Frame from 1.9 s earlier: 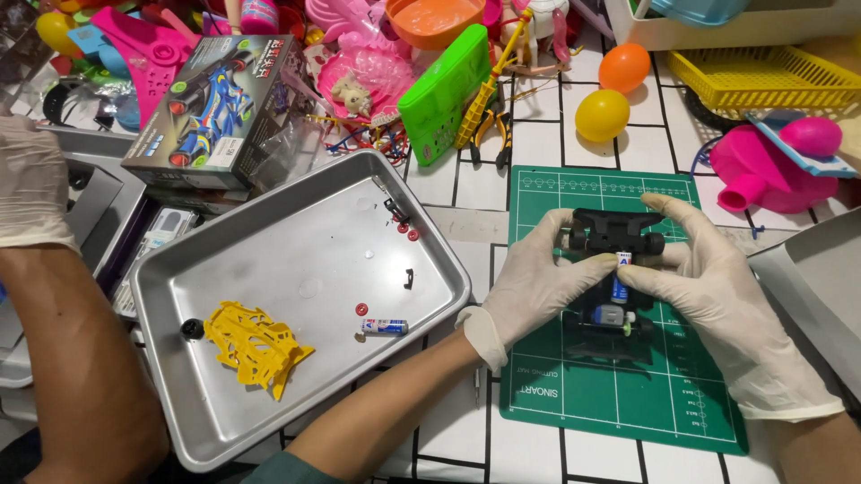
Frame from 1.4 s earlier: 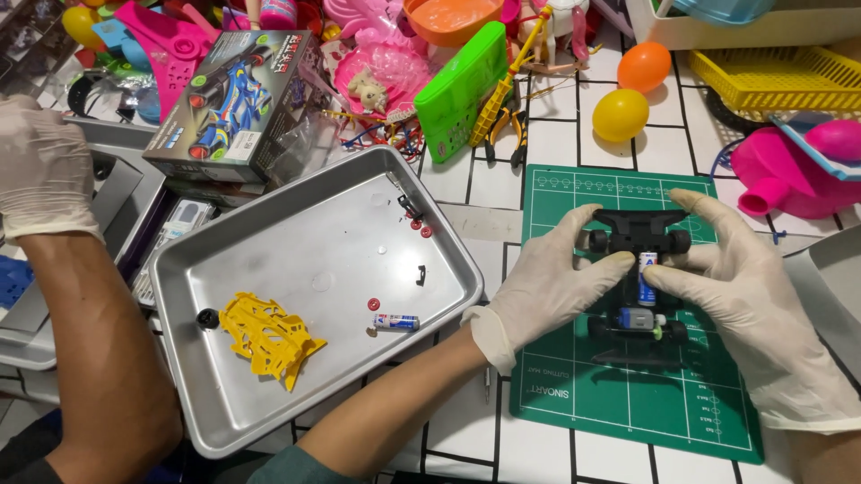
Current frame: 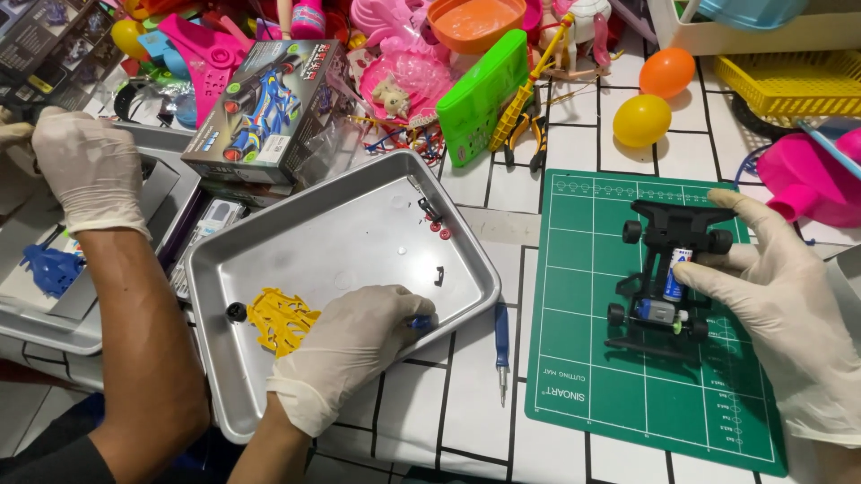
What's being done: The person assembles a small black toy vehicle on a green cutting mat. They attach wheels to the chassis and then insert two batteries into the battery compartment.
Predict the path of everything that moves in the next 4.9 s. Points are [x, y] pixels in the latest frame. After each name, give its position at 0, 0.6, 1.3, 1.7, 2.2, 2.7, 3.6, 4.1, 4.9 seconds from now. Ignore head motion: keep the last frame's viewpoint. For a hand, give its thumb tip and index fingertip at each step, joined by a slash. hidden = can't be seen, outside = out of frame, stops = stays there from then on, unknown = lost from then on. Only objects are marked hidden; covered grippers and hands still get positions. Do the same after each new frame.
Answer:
black toy car chassis: [669, 280] [662, 280] [660, 281] [659, 282] [658, 284] [669, 278] [640, 287] [642, 286] [643, 296]
blue and white AA battery: [418, 323] [363, 300] [369, 299] [365, 302] [427, 300] [646, 266] [629, 273] [627, 274] [709, 250]
blue and white AA battery: [678, 274] [673, 276] [672, 277] [670, 278] [668, 277] [681, 273] [652, 279] [658, 278] [655, 290]
left hand: [414, 334]/[424, 333] [371, 311]/[371, 294] [358, 309]/[368, 281] [369, 315]/[363, 296] [433, 313]/[447, 276] [646, 268]/[649, 260] [630, 260]/[647, 264] [630, 258]/[656, 261] [628, 310]/[621, 286]
right hand: [678, 266]/[712, 190] [670, 272]/[708, 194] [671, 270]/[705, 196] [670, 271]/[699, 197] [668, 271]/[694, 196] [684, 263]/[705, 194] [658, 262]/[676, 202] [648, 281]/[651, 233] [719, 244]/[731, 212]

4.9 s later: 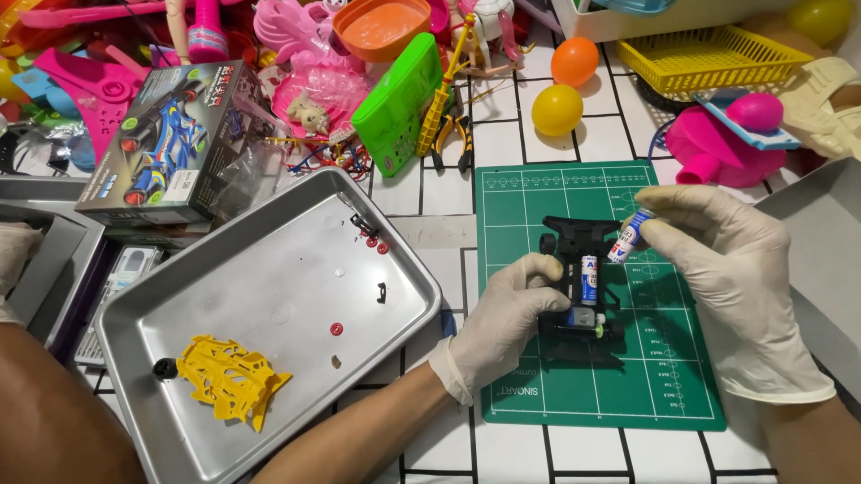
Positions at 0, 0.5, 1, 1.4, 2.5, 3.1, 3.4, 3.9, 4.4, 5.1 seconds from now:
blue and white AA battery: [628, 235] [588, 269] [575, 279] [575, 280] [571, 278] [570, 279] [570, 279] [568, 276] [561, 272] [561, 273]
left hand: [568, 303]/[557, 280] [563, 305]/[539, 272] [564, 305]/[557, 253] [562, 307]/[560, 258] [561, 304]/[556, 253] [561, 309]/[555, 253] [559, 306]/[555, 253] [576, 296]/[556, 250] stops
right hand: [638, 227]/[644, 196] [595, 259]/[598, 241] [578, 268]/[585, 253] [577, 268]/[582, 255] [578, 280]/[573, 249] [577, 274]/[573, 254] [576, 272]/[573, 250] [568, 276]/[600, 250] [606, 246]/[620, 228] [588, 259]/[595, 193]

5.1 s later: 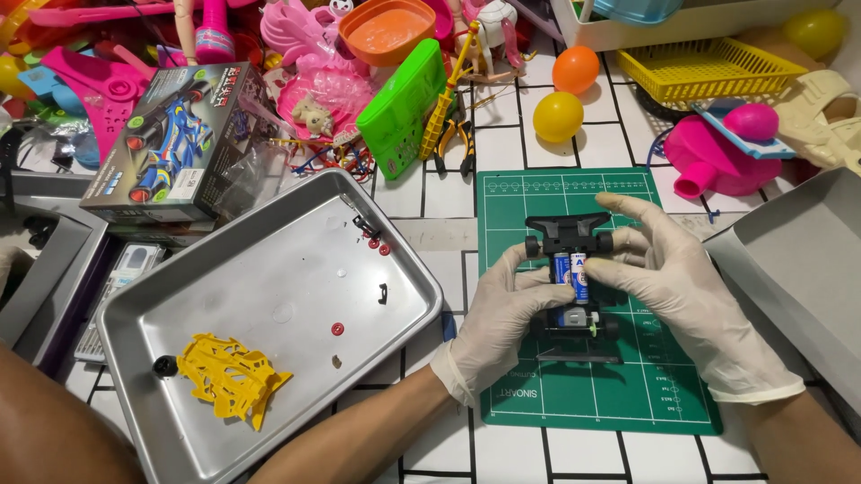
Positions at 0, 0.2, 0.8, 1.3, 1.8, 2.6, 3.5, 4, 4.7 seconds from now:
black toy car chassis: [572, 284] [574, 285] [579, 291] [580, 291] [589, 298] stops
blue and white AA battery: [562, 276] [566, 277] [570, 283] [573, 283] stops
blue and white AA battery: [580, 277] [582, 280] [588, 285] [590, 285] [599, 294] [593, 288] [596, 290] [600, 293] [596, 288]
left hand: [576, 291]/[556, 248] [577, 293]/[559, 250] [581, 298]/[566, 256] [583, 301]/[566, 255] [593, 309]/[578, 259] [585, 303]/[569, 257] [589, 303]/[575, 256] [592, 306]/[579, 257] [590, 302]/[573, 261]
right hand: [589, 262]/[596, 198] [598, 250]/[599, 198] [594, 254]/[591, 203] [592, 254]/[586, 209] [600, 256]/[567, 218] [598, 249]/[576, 217] [591, 256]/[574, 216] [598, 258]/[575, 218] [599, 253]/[582, 216]

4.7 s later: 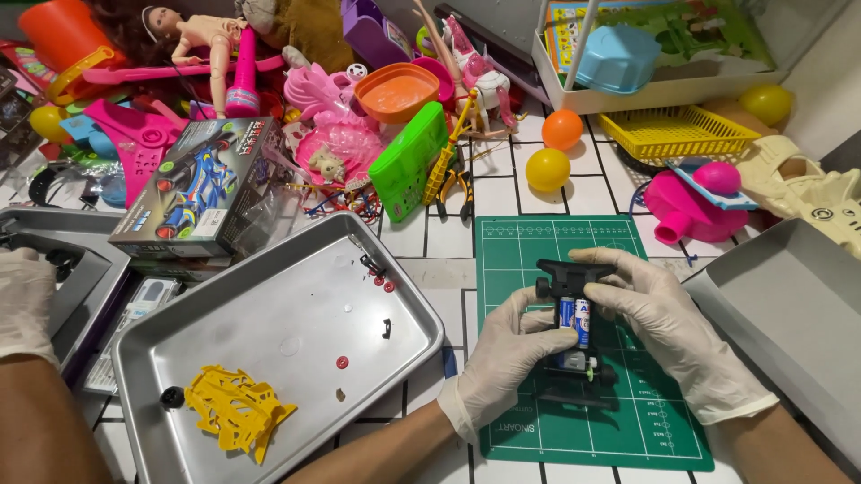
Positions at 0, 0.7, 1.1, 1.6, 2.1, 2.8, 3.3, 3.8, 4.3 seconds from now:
right hand: [584, 289]/[569, 256] [577, 300]/[566, 260] stops

